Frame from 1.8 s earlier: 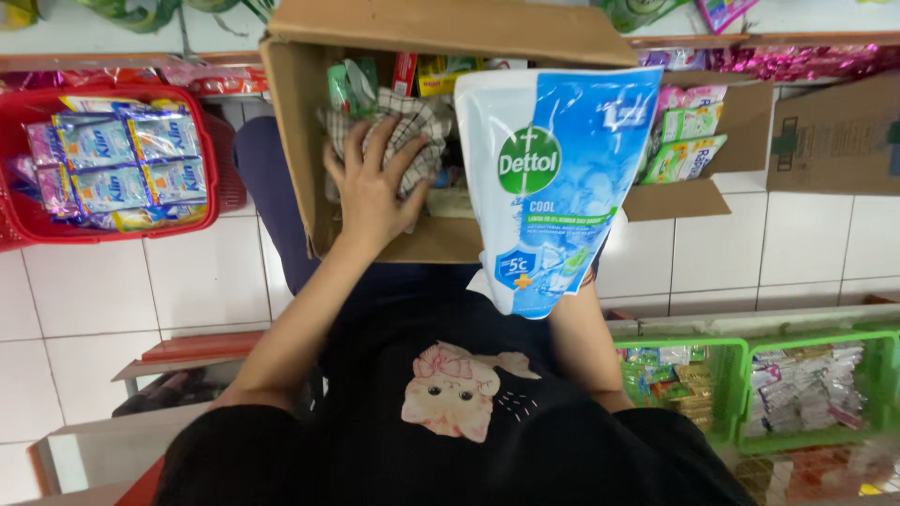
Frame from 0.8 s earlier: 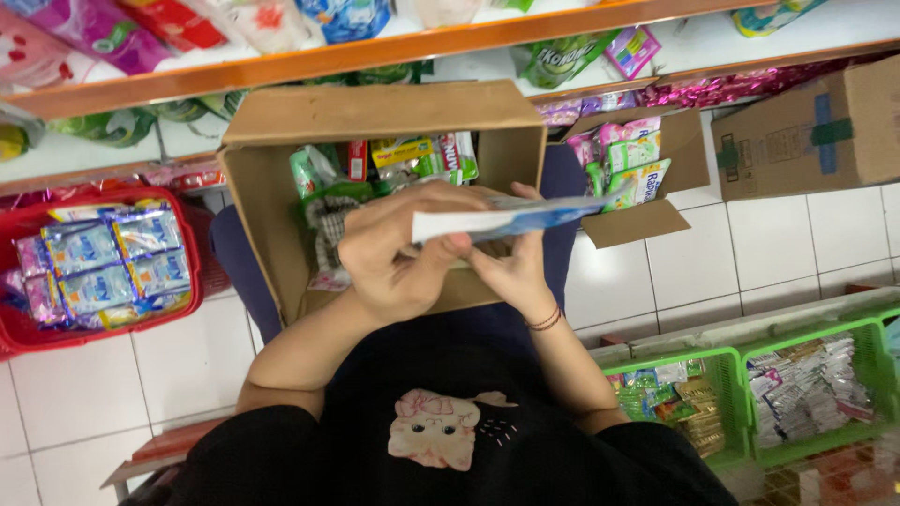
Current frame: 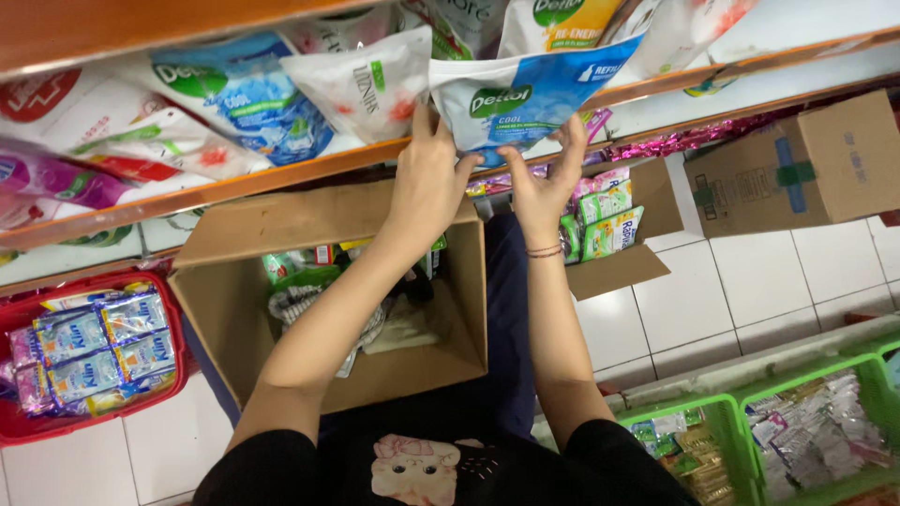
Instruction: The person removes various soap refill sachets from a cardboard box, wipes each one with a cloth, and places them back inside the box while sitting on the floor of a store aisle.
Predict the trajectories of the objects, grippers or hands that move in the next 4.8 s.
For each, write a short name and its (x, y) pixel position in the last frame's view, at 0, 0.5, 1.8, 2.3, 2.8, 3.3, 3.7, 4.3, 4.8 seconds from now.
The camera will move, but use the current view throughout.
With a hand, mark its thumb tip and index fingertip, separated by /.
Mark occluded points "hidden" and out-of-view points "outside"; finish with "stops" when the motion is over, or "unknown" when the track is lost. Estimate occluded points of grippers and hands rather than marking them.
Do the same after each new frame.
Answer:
blue and white Dettol refill pouch: (523, 98) (529, 45) (479, 65) hidden hidden hidden hidden hidden hidden
green and white Nuvo refill pouch: (358, 265) (358, 265) (358, 265) (358, 265) (358, 265) (358, 265) (354, 284) (308, 333) (197, 454)
black and white checkered cloth: (312, 309) (312, 309) (312, 309) (312, 309) (312, 309) (291, 325) (249, 358) stops
small yellow and green carton: (349, 250) (349, 250) (349, 250) (349, 250) (349, 250) (335, 251) (323, 251) (296, 301) (296, 301)
left hand: (477, 160)/(454, 109) (472, 116)/(449, 82) (478, 158)/(475, 147) (358, 308)/(352, 298) (356, 291)/(366, 284) (389, 266)/(396, 236) (382, 243)/(382, 232) (371, 270)/(370, 267) (355, 326)/(349, 316)
right hand: (502, 148)/(568, 109) (505, 103)/(568, 67) (486, 152)/(522, 107) (450, 271)/(460, 255) (387, 307)/(386, 296) (413, 299)/(412, 289) (415, 301)/(412, 290) (416, 303)/(415, 292) (429, 328)/(392, 287)

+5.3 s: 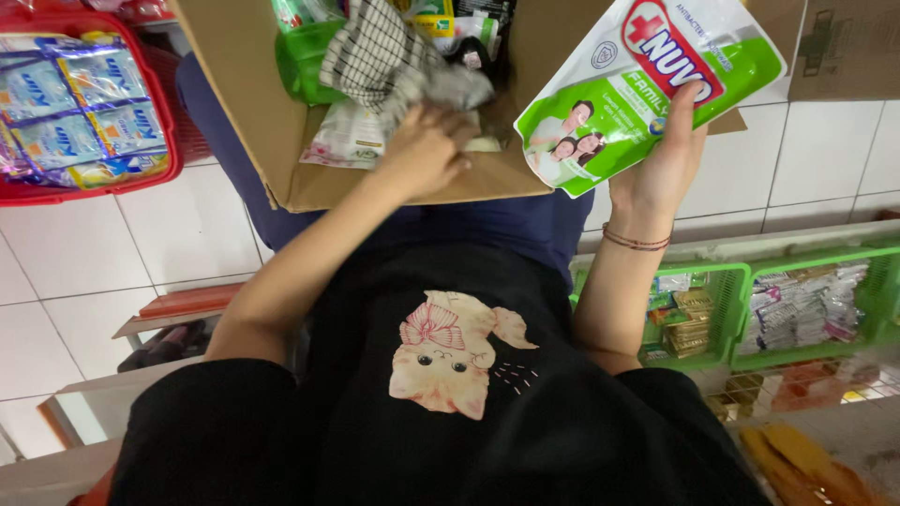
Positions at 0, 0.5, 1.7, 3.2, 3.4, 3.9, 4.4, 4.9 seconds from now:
green and white Nuvo refill pouch: (647, 87) (590, 100) (605, 69) (535, 85) (524, 125) (550, 66) (648, 82) (622, 95)
black and white checkered cloth: (387, 59) (358, 72) (358, 72) (358, 72) (358, 72) (358, 72) (358, 72) (380, 98)
olive green cloth: (475, 141) (454, 48) (478, 161) (503, 81) (487, 11) (520, 127) (454, 138) (460, 73)
left hand: (468, 163)/(470, 130) (450, 95)/(444, 80) (459, 202)/(490, 190) (521, 174)/(553, 112) (522, 96)/(532, 12) (512, 185)/(552, 168) (445, 180)/(477, 157) (436, 101)/(415, 31)
right hand: (699, 89)/(683, 51) (668, 107)/(632, 58) (730, 65)/outside (574, 126)/(533, 79) (555, 135)/(509, 98) (636, 92)/(567, 57) (778, 91)/outside (733, 110)/(695, 37)

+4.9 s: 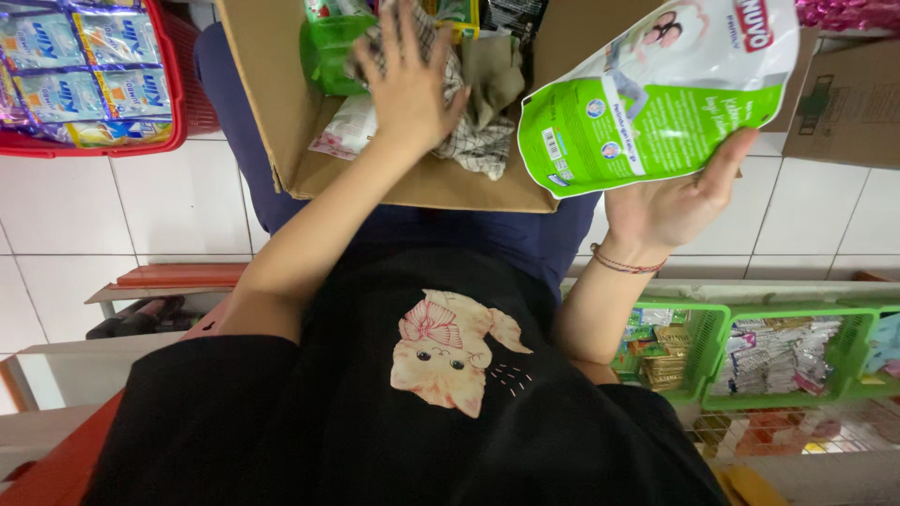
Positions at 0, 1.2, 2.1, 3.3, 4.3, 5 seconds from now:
green and white Nuvo refill pouch: (661, 105) (543, 63) (596, 108) (547, 68) (545, 121) (548, 100)
black and white checkered cloth: (429, 77) (545, 134) (447, 133) (555, 142) (516, 43) (365, 205)
left hand: (465, 97)/(455, 27) (544, 213)/(567, 142) (421, 192)/(421, 100) (504, 163)/(529, 132) (486, 98)/(461, 2) (438, 137)/(434, 61)
right hand: (755, 136)/(728, 64) (590, 112)/(560, 74) (700, 115)/(661, 33) (598, 142)/(542, 105) (606, 142)/(558, 100) (534, 158)/(545, 90)

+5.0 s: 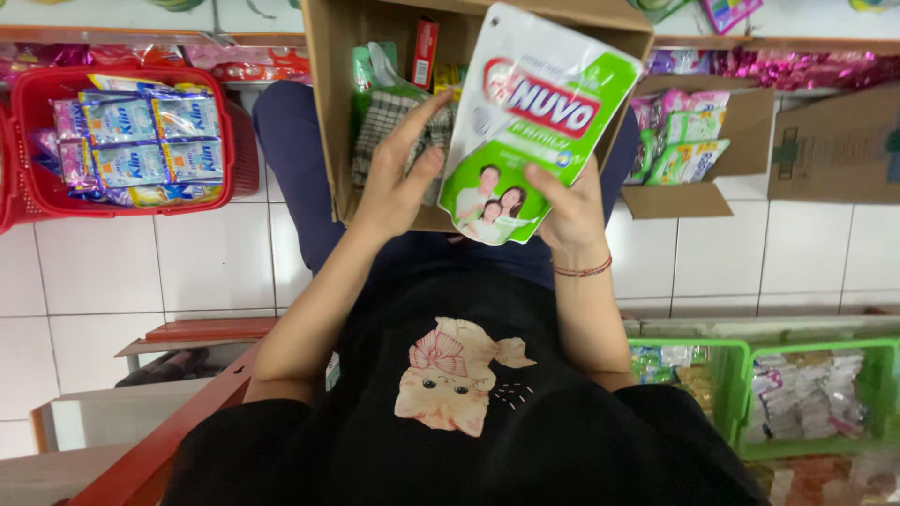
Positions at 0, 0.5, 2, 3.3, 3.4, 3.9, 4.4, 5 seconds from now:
green and white Nuvo refill pouch: (534, 124) (371, 144) outside hidden hidden hidden hidden hidden
black and white checkered cloth: (398, 138) (398, 138) (398, 138) (440, 176) (459, 182) (417, 159) (400, 114) (398, 114)
left hand: (445, 158)/(440, 99) (271, 132)/(281, 133) outside (434, 168)/(435, 132) (439, 169)/(443, 126) (475, 190)/(487, 176) (379, 121)/(372, 102) (393, 114)/(403, 93)
right hand: (526, 171)/(532, 117) (377, 202)/(376, 152) outside (500, 86)/(503, 72) (524, 111)/(529, 99) (551, 145)/(556, 136) (475, 200)/(484, 173) (481, 162)/(482, 158)

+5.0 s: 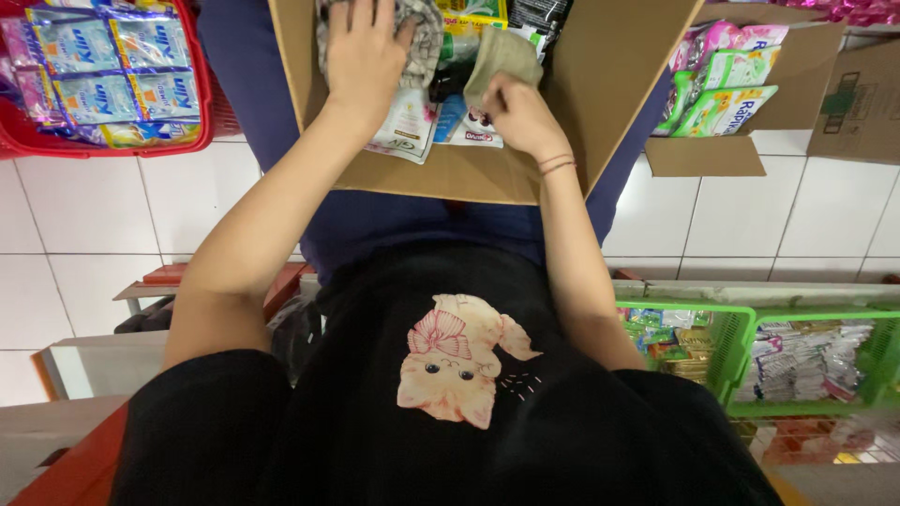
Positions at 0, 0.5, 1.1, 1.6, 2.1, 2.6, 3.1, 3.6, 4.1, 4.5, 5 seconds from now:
white and pink Giv refill pouch: (404, 129) (404, 129) (411, 121) (415, 99) (525, 88) (581, 89) (580, 114) (617, 74) (640, 93) (609, 92) (625, 99)
black and white checkered cloth: (394, 39) outside stops
olive green cloth: (502, 67) (488, 79) (322, 78) (317, 83) (387, 94) (443, 113) (593, 70) (617, 144) (507, 140) (577, 126) (509, 152)
left hand: (389, 39)/(401, 12) (484, 102)/(454, 23) (288, 69)/(320, 46) (304, 87)/(313, 62) (382, 95)/(399, 77) (473, 121)/(468, 84) (597, 149)/(620, 56) (583, 239)/(628, 184) (461, 184)/(462, 111) (523, 175)/(501, 95) (483, 200)/(479, 143)
right hand: (491, 104)/(492, 100) (539, 45)/(528, 28) (423, 175)/(417, 149) (430, 119)/(432, 112) (587, 83)/(575, 97) (646, 119)/(621, 57) (618, 138)/(563, 77) (716, 96)/(683, 21) (768, 107)/(722, 40) (625, 112)/(620, 64) (673, 111)/(620, 50)

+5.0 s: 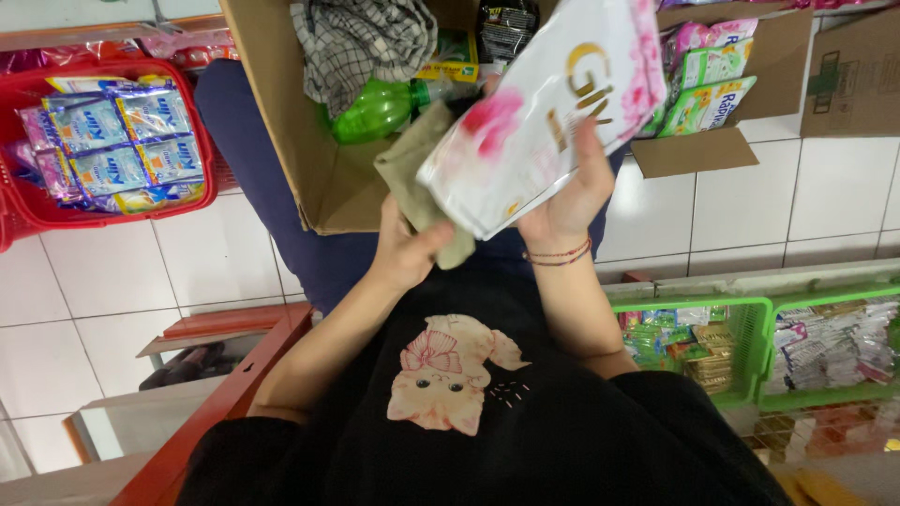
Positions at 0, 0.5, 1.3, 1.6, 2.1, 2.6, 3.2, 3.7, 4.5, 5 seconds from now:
white and pink Giv refill pouch: (548, 115) (517, 102) (499, 86) (492, 146) (511, 103) (590, 90) (522, 111) (520, 102) (518, 85) (565, 102)
black and white checkered cloth: (363, 48) (363, 48) (363, 48) (363, 48) (363, 48) (363, 48) (365, 30) (478, 120) (510, 136) (410, 139)
olive green cloth: (422, 180) hidden hidden hidden (425, 163) (400, 160) (374, 173) (374, 173) (374, 173) hidden
left hand: (446, 220)/(439, 168) (473, 224)/(465, 192) (490, 191)/(476, 105) (469, 104)/(474, 39) (491, 223)/(529, 205) (434, 185)/(440, 139) (357, 58)/(358, 5) (525, 229)/(529, 126) (510, 216)/(529, 182) (468, 217)/(440, 160)
right hand: (594, 120)/(542, 72) (531, 143)/(549, 61) (540, 133)/(498, 81) (527, 142)/(470, 105) (601, 106)/(544, 73) (700, 97)/(649, 39) (607, 115)/(553, 72) (557, 138)/(525, 91) (607, 124)/(531, 99) (679, 113)/(617, 53)

